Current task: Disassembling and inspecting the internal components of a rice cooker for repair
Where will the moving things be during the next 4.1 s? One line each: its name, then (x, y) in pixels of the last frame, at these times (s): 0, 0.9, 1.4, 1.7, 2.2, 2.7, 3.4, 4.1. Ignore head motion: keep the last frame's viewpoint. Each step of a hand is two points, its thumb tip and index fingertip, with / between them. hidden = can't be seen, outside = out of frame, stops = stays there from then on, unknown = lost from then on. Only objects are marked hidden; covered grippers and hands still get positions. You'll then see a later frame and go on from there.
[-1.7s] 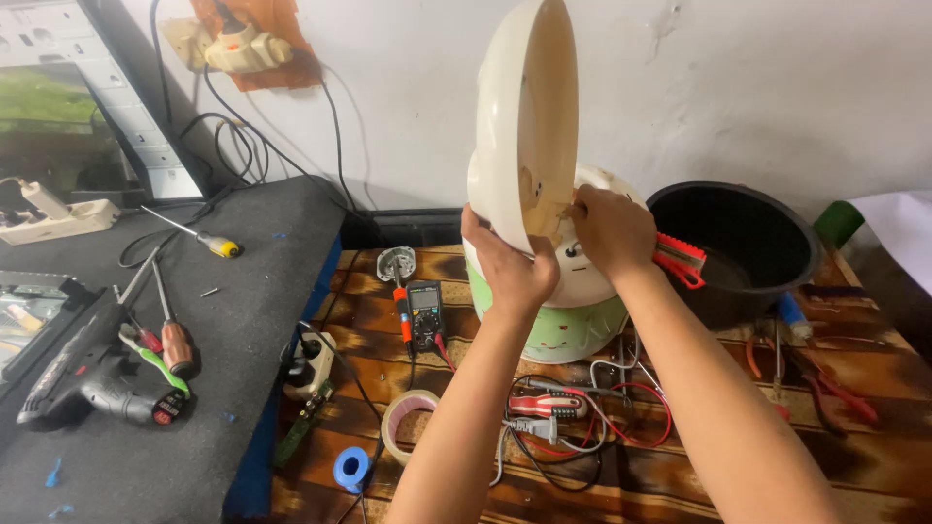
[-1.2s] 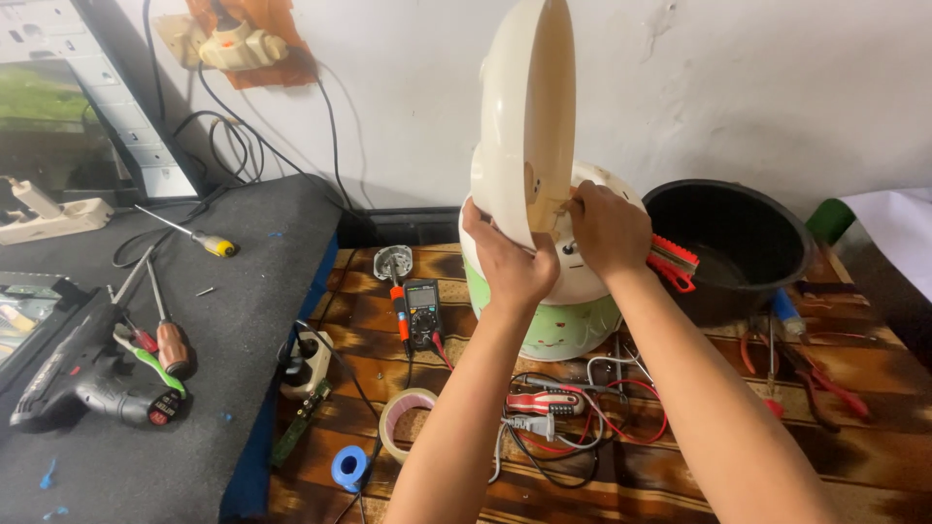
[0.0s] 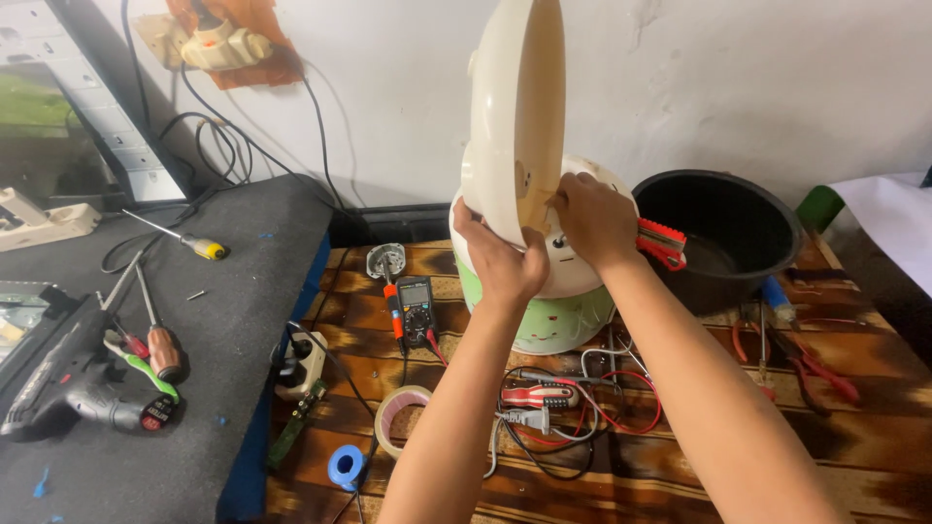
left hand: (522, 233)/(469, 196) (502, 227)/(444, 178) (490, 228)/(440, 179) (495, 227)/(446, 175) (494, 231)/(448, 177) (490, 229)/(443, 180) stops

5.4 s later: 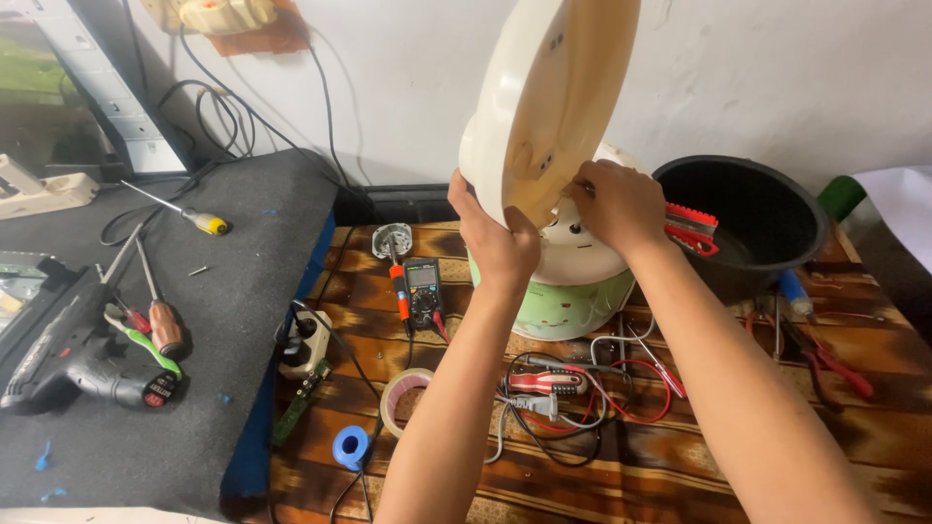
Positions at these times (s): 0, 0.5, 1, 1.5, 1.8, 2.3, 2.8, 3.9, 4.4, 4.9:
cream plastic rice cooker lid: (550, 102) (548, 110) (546, 112) (541, 109) (540, 102) (533, 102) (508, 102) (543, 94) (538, 96) (549, 96)
left hand: (506, 215)/(459, 164) (502, 218)/(459, 170) (503, 221)/(459, 174) (498, 220)/(456, 177) (494, 222)/(453, 177) (482, 216)/(441, 169) (480, 213)/(433, 169) (502, 216)/(460, 175) stops

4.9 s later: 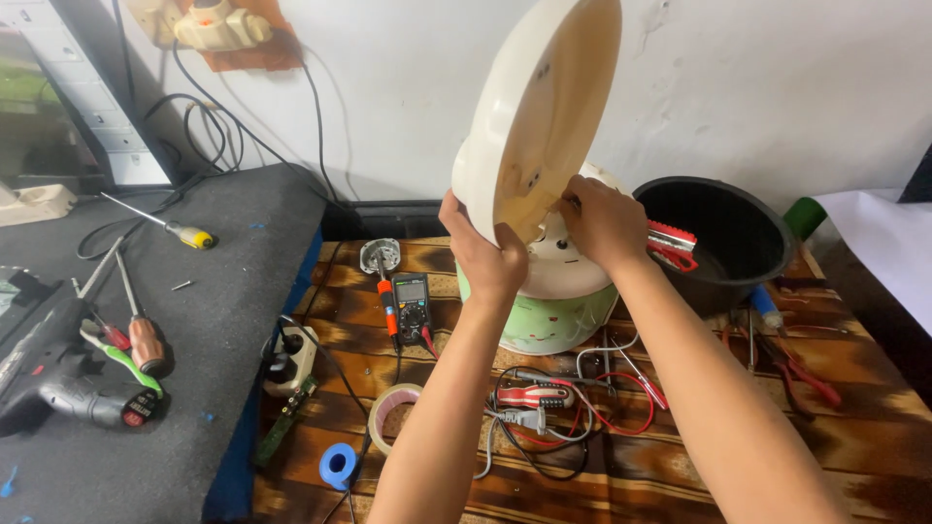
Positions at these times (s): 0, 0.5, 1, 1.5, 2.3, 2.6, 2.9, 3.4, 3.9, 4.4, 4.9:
cream plastic rice cooker lid: (539, 116) (536, 127) (531, 127) (503, 125) (496, 125) (495, 124) (497, 124) (494, 124) (501, 124) (495, 126) (498, 130)
left hand: (495, 232)/(456, 188) (491, 231)/(452, 187) (489, 231)/(451, 186) (474, 227)/(431, 186) (471, 227)/(425, 183) (472, 224)/(423, 183) (472, 224)/(425, 183) (471, 226)/(425, 183) (475, 228)/(433, 183) (474, 225)/(425, 183) (475, 219)/(431, 176)

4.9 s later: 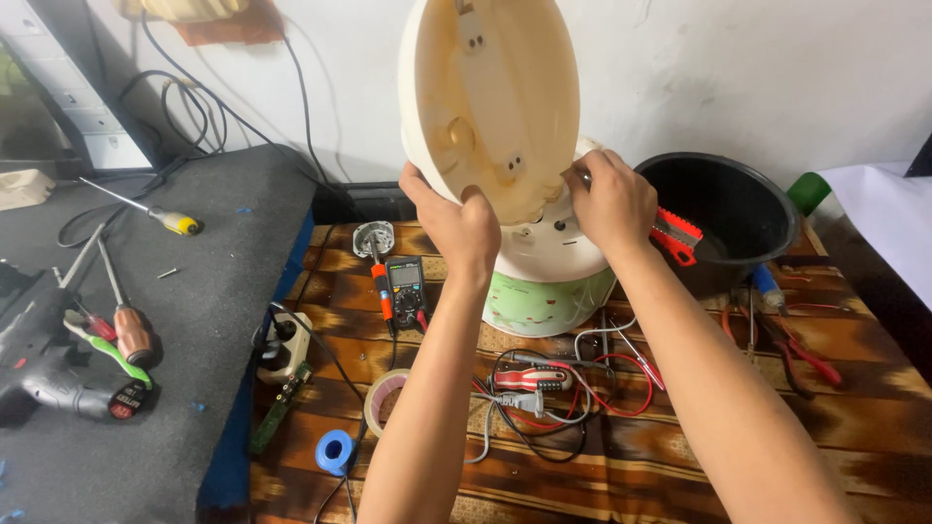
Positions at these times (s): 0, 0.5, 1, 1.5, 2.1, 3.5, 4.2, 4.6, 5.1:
cream plastic rice cooker lid: (491, 105) (505, 111) (510, 110) (514, 115) (511, 119) (506, 148) (510, 140) (541, 134) (551, 116)
left hand: (468, 200)/(421, 155) (482, 189)/(436, 142) (485, 181)/(438, 132) (493, 176)/(438, 117) (480, 170)/(429, 109) (459, 132)/(444, 113) (494, 134)/(440, 95) (530, 151)/(446, 70) (536, 170)/(472, 78)
right hand: (569, 176)/(579, 170) (576, 174)/(576, 171) (575, 170)/(578, 170) (576, 170)/(579, 168) (574, 170)/(580, 167) (589, 174)/(585, 178) (572, 164)/(574, 166) stops

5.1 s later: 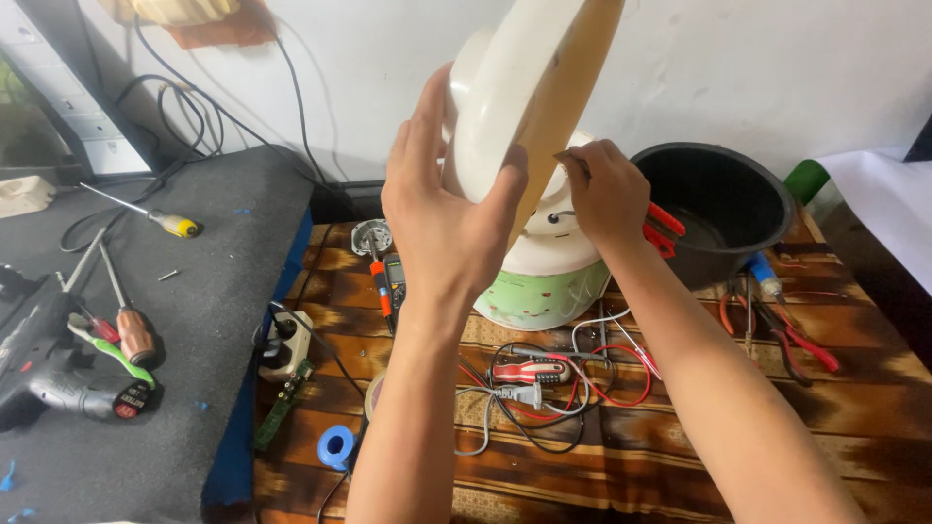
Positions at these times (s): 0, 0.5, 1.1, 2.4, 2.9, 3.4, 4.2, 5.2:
cream plastic rice cooker lid: (527, 105) (497, 113) (505, 115) (483, 106) (465, 110) (487, 107) (531, 98) (532, 110)
red utility knife: (654, 223) (648, 210) (652, 219) (539, 217) (538, 205) (515, 165) (527, 183) (527, 220)
left hand: (514, 159)/(448, 69) (473, 145)/(414, 72) (471, 141)/(417, 77) (402, 178)/(359, 76) (402, 164)/(352, 102) (433, 126)/(387, 100) (383, 121)/(402, 100) (397, 130)/(419, 123)
right hand: (568, 154)/(571, 159) (547, 173)/(551, 174) (556, 164)/(563, 164) (524, 156)/(526, 135) (507, 170)/(497, 123) (498, 161)/(478, 113) (496, 167)/(478, 113) (499, 187)/(479, 147)

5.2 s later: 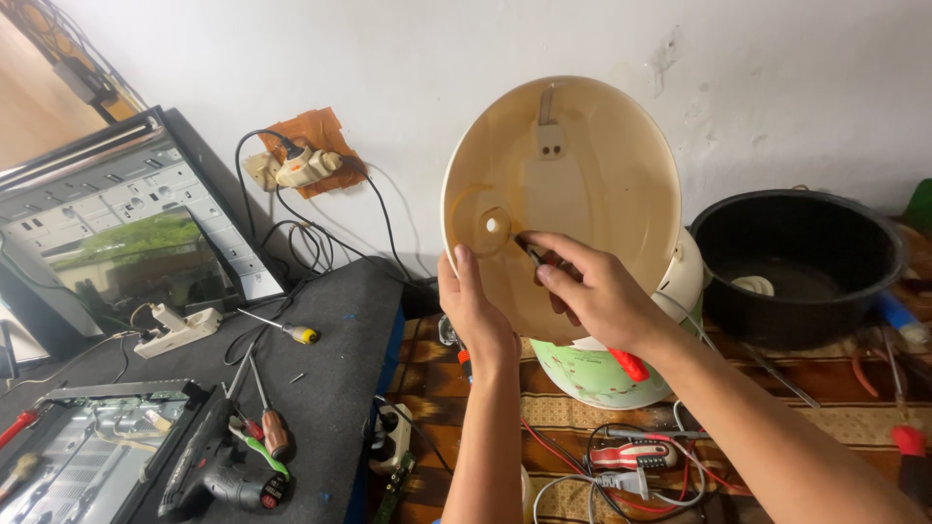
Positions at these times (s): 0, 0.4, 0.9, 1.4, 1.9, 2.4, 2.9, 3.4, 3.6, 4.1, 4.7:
red utility knife: (577, 298) (587, 297) (587, 297) (582, 288) (575, 277) (559, 270) (564, 267) (564, 266) (558, 265) (569, 273) (577, 281)
left hand: (454, 244)/(473, 234) (469, 242)/(470, 230) (481, 237)/(487, 228) (477, 237)/(489, 233) (480, 235)/(489, 231) (487, 235)/(486, 230) (491, 237)/(489, 229) (491, 237)/(490, 229) (489, 236)/(489, 229) (493, 242)/(488, 235) (495, 247)/(485, 237)
right hand: (546, 274)/(524, 243) (556, 262)/(531, 229) (554, 272)/(532, 242) (551, 267)/(532, 235) (544, 261)/(527, 223) (530, 260)/(527, 206) (539, 258)/(532, 204) (536, 256)/(528, 203) (534, 261)/(524, 206) (548, 257)/(539, 214) (549, 271)/(534, 234)

